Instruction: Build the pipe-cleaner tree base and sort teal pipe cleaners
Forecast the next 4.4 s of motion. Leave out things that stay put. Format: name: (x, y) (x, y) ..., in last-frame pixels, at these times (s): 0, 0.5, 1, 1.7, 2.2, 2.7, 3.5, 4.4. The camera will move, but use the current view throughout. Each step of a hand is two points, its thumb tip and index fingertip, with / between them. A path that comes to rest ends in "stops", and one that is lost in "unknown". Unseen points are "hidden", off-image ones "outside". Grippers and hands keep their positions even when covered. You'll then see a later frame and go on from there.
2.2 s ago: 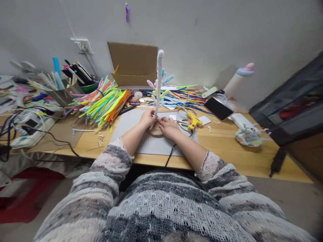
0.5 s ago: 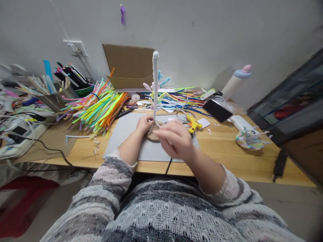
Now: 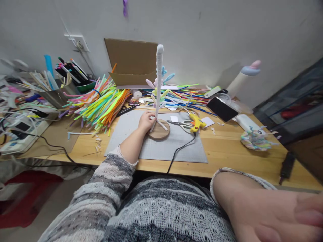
scissors with pale handles: (182, 125) (182, 125) (182, 125) (182, 125) (182, 125) (181, 124) (190, 124) (186, 123)
yellow hot glue gun: (196, 122) (196, 122) (196, 122) (196, 122) (196, 122) (196, 122) (211, 124) (208, 125)
left hand: (156, 119)/(156, 117) (157, 119)/(157, 119) (157, 119)/(156, 120) (157, 117)/(156, 117) (156, 131)/(153, 118) (161, 140)/(154, 121) (157, 136)/(153, 116) (159, 135)/(152, 117)

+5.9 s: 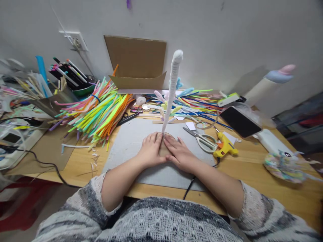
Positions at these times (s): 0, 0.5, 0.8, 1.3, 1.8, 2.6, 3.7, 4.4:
white pipe-cleaner tree on round cardboard base: (169, 110) (169, 109) (168, 108) (169, 108) (168, 108) (167, 113) (155, 106) (161, 109)
left hand: (169, 159)/(163, 134) (167, 158)/(162, 134) (166, 157)/(162, 134) (168, 162)/(160, 132) (167, 165)/(162, 133) (167, 161)/(162, 133) (162, 152)/(156, 128) (163, 156)/(159, 131)
right hand: (166, 156)/(162, 139) (164, 154)/(161, 138) (163, 152)/(161, 136) (167, 147)/(167, 134) (163, 149)/(163, 134) (163, 149)/(163, 133) (177, 134)/(173, 125) (187, 101)/(185, 98)

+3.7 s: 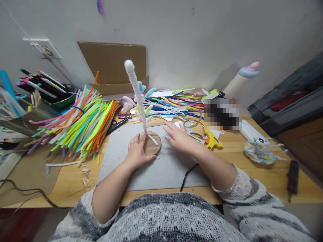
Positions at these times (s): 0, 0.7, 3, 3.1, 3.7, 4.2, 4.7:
white pipe-cleaner tree on round cardboard base: (142, 113) (148, 115) hidden (150, 115) (151, 114) (149, 117) (149, 117)
bunch of small pastel pipe-cleaner shapes: hidden hidden hidden hidden (171, 122) (150, 165) (121, 133)
right hand: (166, 137)/(163, 129) (173, 102)/(171, 99) (193, 94)/(195, 89) (199, 95)/(206, 89) (175, 118)/(179, 108) (159, 145)/(162, 138) (170, 136)/(173, 129)

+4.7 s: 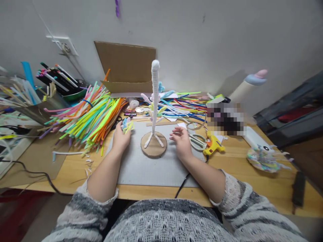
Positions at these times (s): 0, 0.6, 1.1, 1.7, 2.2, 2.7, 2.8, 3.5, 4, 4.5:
bunch of small pastel pipe-cleaner shapes: (127, 126) (133, 126) (128, 130) stops
bundle of orange, lime and pink pipe cleaners: (107, 123) (107, 123) (107, 123) (107, 123) (107, 118) (102, 127) (106, 131) (130, 149) (139, 145) (141, 141)
left hand: (130, 130)/(123, 121) (140, 136)/(139, 135) (138, 133)/(138, 134) (118, 141)/(117, 140) (106, 127)/(100, 130) (99, 135)/(102, 134) (104, 140)/(108, 136) (135, 163)/(135, 156) (146, 159)/(142, 148) (146, 155)/(145, 144)
right hand: (173, 134)/(176, 129) (169, 137)/(170, 133) (168, 138)/(169, 134) (167, 138)/(169, 134) (168, 137)/(169, 134) (166, 138)/(168, 135) (167, 138)/(169, 135) (167, 138)/(168, 134) (158, 156)/(162, 132) (161, 150)/(165, 128)

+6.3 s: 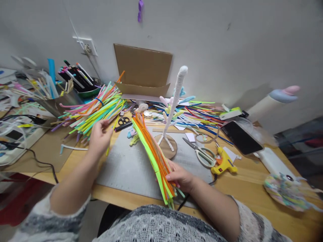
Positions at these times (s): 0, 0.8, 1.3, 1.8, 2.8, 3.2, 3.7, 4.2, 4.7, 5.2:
bundle of orange, lime and pink pipe cleaners: (154, 158) (158, 155) (158, 154) (159, 155) (141, 153) (256, 164) (199, 141) (199, 145) stops
bundle of teal and yellow pipe cleaners: (101, 115) (106, 105) (108, 124) (112, 151) (95, 139) (223, 141) (186, 137) (185, 141) stops
left hand: (113, 128)/(110, 121) (103, 107)/(98, 106) unknown
right hand: (166, 180)/(156, 165) (171, 176)/(160, 162) (171, 175)/(161, 162) (169, 175)/(159, 161) outside/(135, 169) (196, 186)/(196, 164) (192, 151)/(191, 142) (199, 152)/(207, 138) (214, 163)/(234, 151) (223, 159)/(233, 150)

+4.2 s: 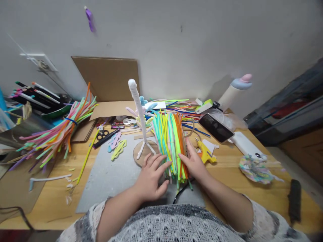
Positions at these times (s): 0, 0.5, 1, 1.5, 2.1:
left hand: (167, 182)/(172, 163) (153, 168)/(160, 154) (153, 163)/(158, 150) (148, 171)/(152, 156) (149, 173)/(154, 163)
right hand: (179, 153)/(186, 137) (193, 161)/(208, 144) (200, 154)/(208, 144) (199, 157)/(199, 150) (200, 155)/(200, 151)

